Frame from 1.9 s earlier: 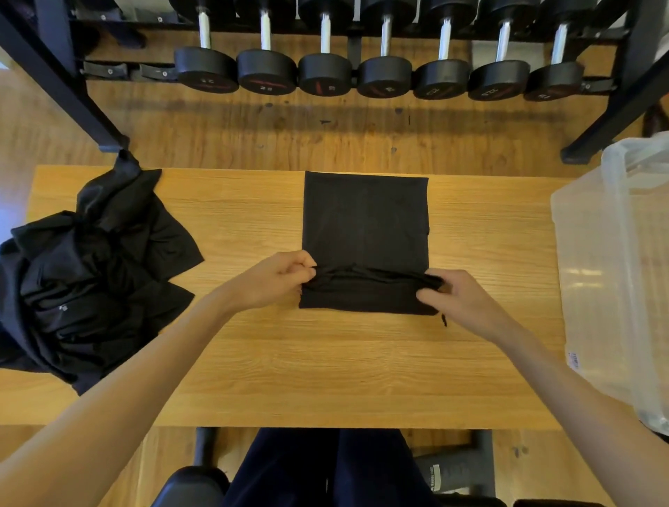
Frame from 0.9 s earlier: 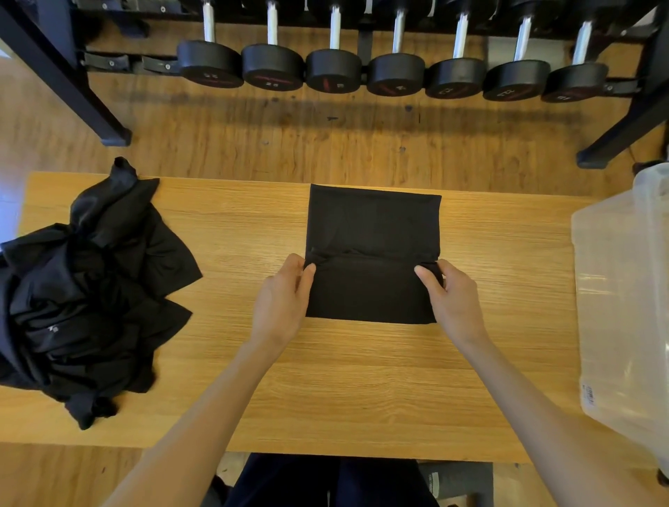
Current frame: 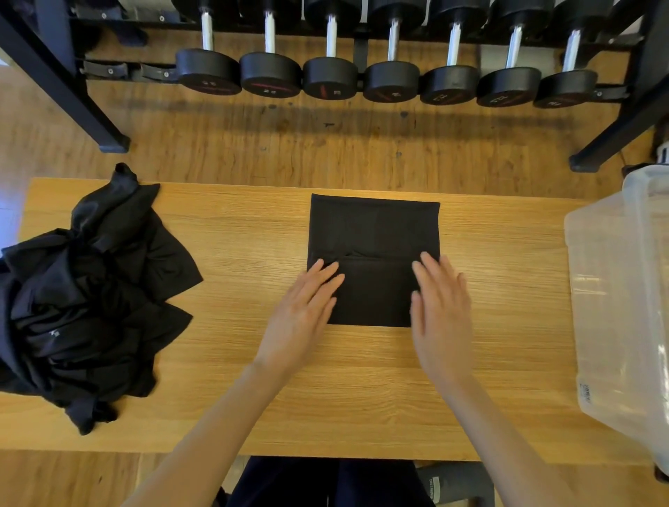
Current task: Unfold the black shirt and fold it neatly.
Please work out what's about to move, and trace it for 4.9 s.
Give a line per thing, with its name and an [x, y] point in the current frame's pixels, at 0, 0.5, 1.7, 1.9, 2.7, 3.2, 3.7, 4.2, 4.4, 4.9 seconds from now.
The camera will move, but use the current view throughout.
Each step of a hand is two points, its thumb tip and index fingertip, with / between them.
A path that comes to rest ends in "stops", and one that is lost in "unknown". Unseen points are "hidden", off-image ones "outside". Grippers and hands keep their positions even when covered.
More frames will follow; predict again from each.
black shirt with a small cord: [373, 261] [373, 261] [375, 261] [374, 277] [374, 298] [367, 294] [367, 294] [367, 294] [369, 297] [392, 300]
left hand: [329, 297]/[337, 275] [335, 307]/[334, 268] [329, 212]/[330, 210] [322, 247]/[329, 239] [305, 317]/[316, 306] [335, 305]/[339, 268] [351, 331]/[350, 283] [329, 298]/[325, 264] [326, 283]/[308, 241] [351, 277]/[343, 256]
right hand: [418, 290]/[420, 262] [401, 306]/[420, 269] [415, 227]/[421, 219] [425, 262]/[417, 248] [424, 320]/[409, 309] [378, 303]/[385, 266] [369, 306]/[375, 266] [391, 301]/[400, 266] [415, 284]/[433, 250] [439, 297]/[453, 291]

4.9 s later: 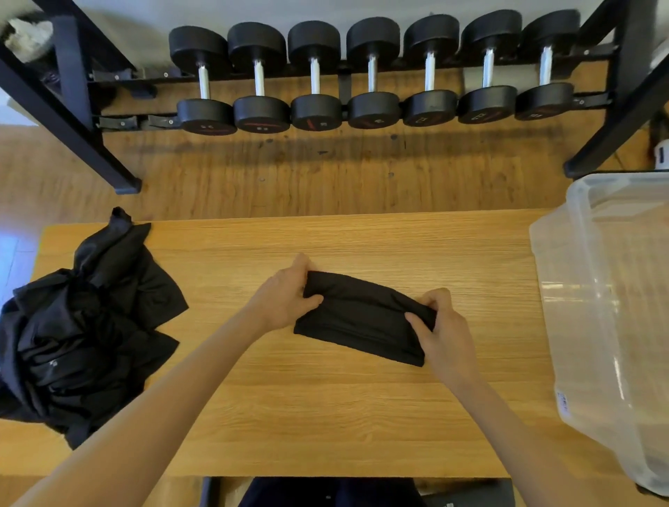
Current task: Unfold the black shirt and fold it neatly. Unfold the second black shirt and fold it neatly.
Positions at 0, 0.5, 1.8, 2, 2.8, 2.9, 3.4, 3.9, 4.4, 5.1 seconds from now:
black shirt with a small cord: [364, 317] [462, 275] [492, 274] stops
black sleeveless shirt with white logo: [66, 352] [66, 352] [66, 352] [66, 352] [66, 352] [66, 352] [66, 352] [62, 353] outside [42, 363]
left hand: [322, 297]/[313, 278] [446, 220]/[465, 224] [418, 241]/[427, 217] [372, 254]/[383, 239] [124, 317]/[132, 292] [96, 326]/[102, 301] [6, 347]/outside [8, 354]/outside outside [65, 320]/[43, 289]
right hand: [408, 312]/[419, 305] [491, 318]/[499, 286] [459, 299]/[463, 279] [423, 291]/[421, 277] [191, 305]/[190, 301] [163, 309]/[164, 307] [18, 327]/[47, 305] [47, 311]/[61, 300] outside/[0, 285] [47, 304]/[35, 319]

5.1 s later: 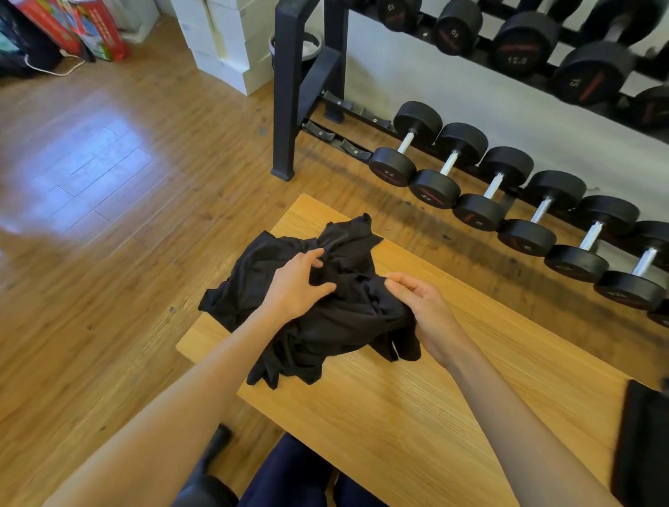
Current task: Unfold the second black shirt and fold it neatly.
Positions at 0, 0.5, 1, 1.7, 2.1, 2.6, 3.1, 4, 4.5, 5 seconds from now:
black sleeveless shirt with white logo: [345, 314] [358, 321] [356, 324] [314, 300] [313, 290] [314, 301] [321, 297] [323, 284] [319, 289] [315, 297]
left hand: [332, 283]/[322, 250] [362, 285]/[363, 286] [347, 286]/[351, 284] [235, 251]/[245, 253] [224, 234]/[230, 235] [240, 227]/[247, 225] [283, 237]/[294, 234] [335, 217]/[341, 220] [343, 236]/[353, 235] [319, 265]/[330, 254]
right hand: [385, 280]/[372, 284] [389, 286]/[380, 283] [387, 293]/[386, 284] [395, 282]/[396, 270] [407, 262]/[403, 257] [402, 275]/[396, 269] [400, 258]/[390, 247] [403, 261]/[396, 266] [359, 254]/[394, 213] [361, 259]/[357, 252]

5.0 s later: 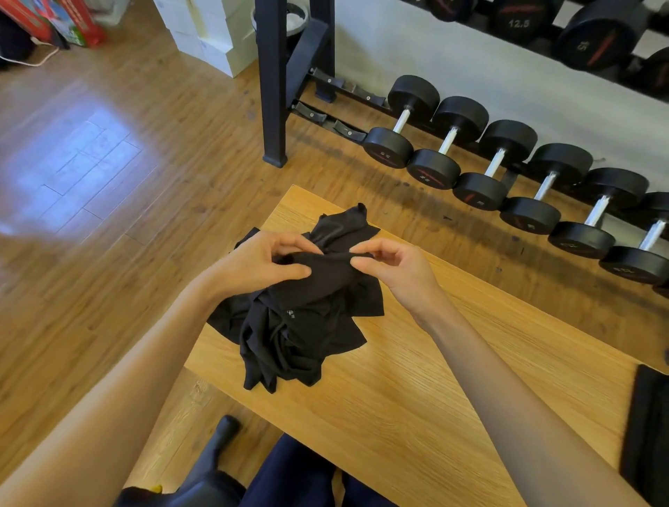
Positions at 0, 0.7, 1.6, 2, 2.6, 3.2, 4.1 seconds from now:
black sleeveless shirt with white logo: [308, 300] [304, 303] [308, 282] [356, 302] [343, 321] [333, 312] [345, 315]
left hand: [311, 268]/[322, 254] [339, 251]/[342, 253] [295, 196]/[304, 203] [332, 226]/[341, 230] [292, 244]/[301, 240] [284, 235]/[294, 232] [343, 251]/[342, 250]
right hand: [354, 260]/[350, 252] [343, 255]/[342, 237] [371, 286]/[362, 289] [449, 276]/[441, 281] [399, 322]/[394, 312] [391, 312]/[387, 309] [394, 284]/[394, 284]

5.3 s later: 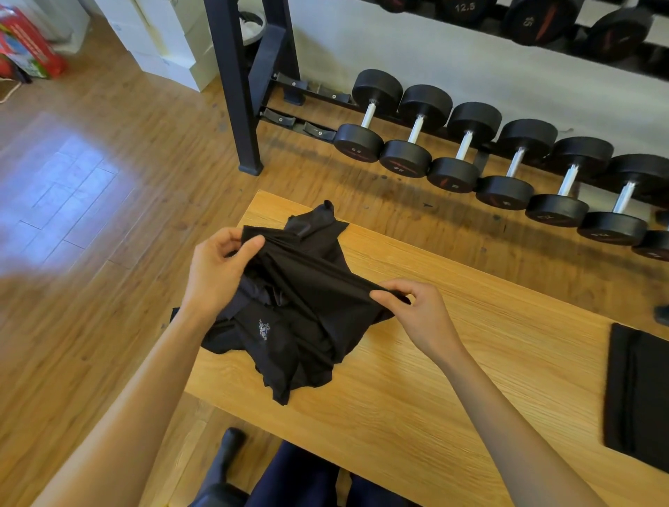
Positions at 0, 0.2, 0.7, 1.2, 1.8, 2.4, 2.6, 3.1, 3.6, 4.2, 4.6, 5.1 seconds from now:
black sleeveless shirt with white logo: [303, 304] [303, 305] [296, 303] [316, 292] [449, 275] [498, 298] [495, 302] [508, 288] [521, 279] [528, 283] [516, 257] [594, 170]
left hand: [261, 238]/[264, 235] [252, 240]/[255, 241] [247, 238]/[250, 242] [286, 233]/[293, 230] [468, 188]/[470, 190] [519, 221]/[512, 221] [544, 230]/[544, 221] [485, 201]/[491, 197] [427, 170]/[429, 166] [431, 174]/[432, 174] [442, 150]/[449, 150] [510, 43]/[516, 40]
right hand: [372, 291]/[366, 294] [372, 281]/[368, 282] [379, 281]/[375, 269] [429, 254]/[421, 245] [619, 231]/[621, 218] [636, 254]/[638, 244] [588, 261]/[594, 230] outside outside outside outside outside

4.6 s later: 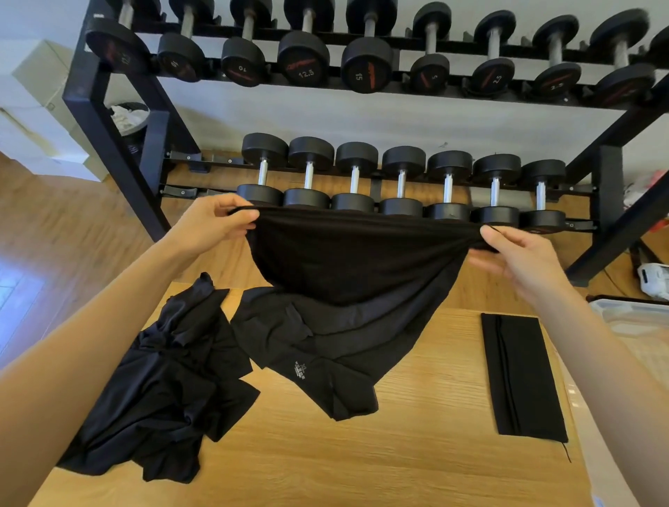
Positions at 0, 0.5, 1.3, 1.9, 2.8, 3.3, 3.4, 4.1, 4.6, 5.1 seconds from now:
black sleeveless shirt with white logo: [345, 293] [378, 205] [381, 272] [355, 363] [348, 446] [347, 479] [346, 483] [364, 419] [363, 390] [375, 393]
left hand: [254, 216]/[260, 215] [269, 124]/[272, 121] [242, 242]/[249, 234] [226, 382]/[233, 367] outside outside outside [246, 398]/[253, 398] [265, 393]/[273, 384] [279, 419]/[289, 399]
right hand: [483, 231]/[477, 226] [517, 145]/[510, 141] [518, 242]/[512, 229] [489, 386]/[485, 375] outside outside outside [485, 423]/[480, 423] [460, 390]/[452, 380] [479, 400]/[466, 387]

